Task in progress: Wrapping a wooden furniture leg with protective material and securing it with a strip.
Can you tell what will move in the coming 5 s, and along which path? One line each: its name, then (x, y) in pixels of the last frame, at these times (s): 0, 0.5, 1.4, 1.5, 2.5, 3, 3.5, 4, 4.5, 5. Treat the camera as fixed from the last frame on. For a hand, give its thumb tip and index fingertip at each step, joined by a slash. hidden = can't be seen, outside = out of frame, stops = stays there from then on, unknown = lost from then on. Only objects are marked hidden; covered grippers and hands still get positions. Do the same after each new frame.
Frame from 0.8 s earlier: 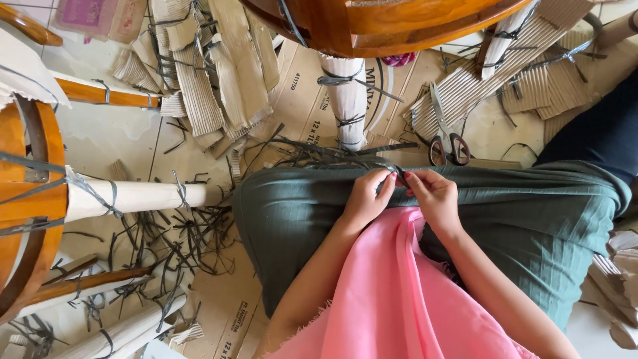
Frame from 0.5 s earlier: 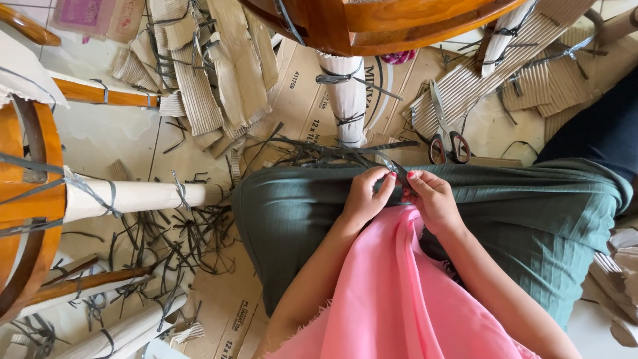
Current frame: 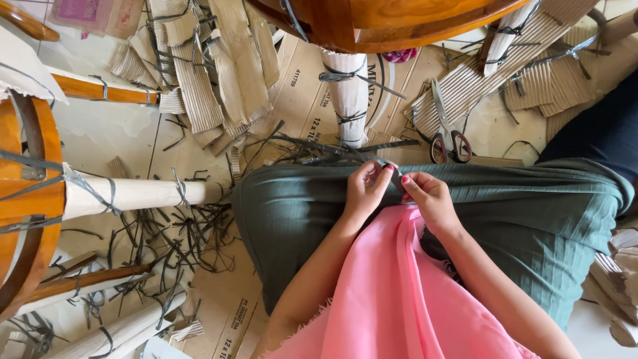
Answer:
dark gray plastic raffia strip: (396, 178) (383, 182) (380, 186) (384, 179) (416, 188) (434, 194) (431, 198) (432, 193) (427, 203) (424, 193)
left hand: (389, 169)/(387, 178) (377, 159)/(381, 159) (376, 160)/(374, 164) (387, 165)/(382, 167) (416, 182)/(410, 174) (432, 196)/(428, 190) (422, 190)/(423, 188) (436, 199)/(430, 192) (431, 197)/(420, 180) (423, 190)/(414, 178)
right hand: (404, 178)/(400, 182) (393, 197)/(390, 202) (399, 181)/(399, 175) (392, 162)/(395, 149) (423, 186)/(421, 179) (441, 186)/(439, 189) (438, 194)/(432, 205) (437, 184)/(430, 196) (432, 182)/(427, 186) (433, 189)/(422, 191)

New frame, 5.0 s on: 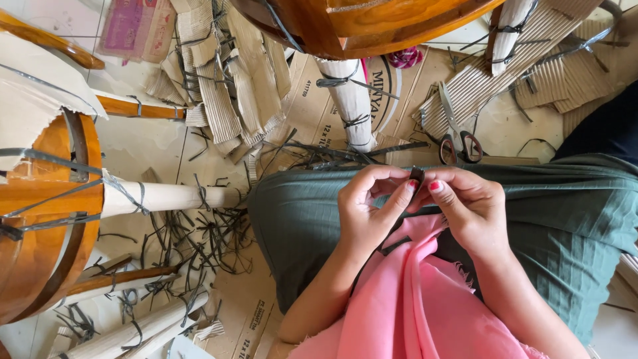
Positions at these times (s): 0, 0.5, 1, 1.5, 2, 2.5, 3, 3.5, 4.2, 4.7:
dark gray plastic raffia strip: (416, 184) (420, 183) (418, 183) (418, 185) (419, 183) (415, 181) (418, 178) (415, 180) (413, 166) (411, 166)
left hand: (414, 181)/(405, 170) (409, 179)/(405, 177) (408, 179)/(414, 178) (411, 182)/(418, 180) (412, 182)/(419, 179) (416, 183)/(410, 176) (399, 179)/(396, 179) (413, 177)/(405, 157) (406, 164)/(396, 153) (401, 170)/(390, 164)
right hand: (425, 181)/(415, 184) (422, 180)/(413, 181) (423, 183)/(418, 182) (424, 181)/(416, 183) (429, 180)/(418, 185) (422, 180)/(419, 183) (437, 170)/(431, 177) (426, 178)/(421, 182) (418, 168)/(426, 157) (423, 169)/(422, 160)

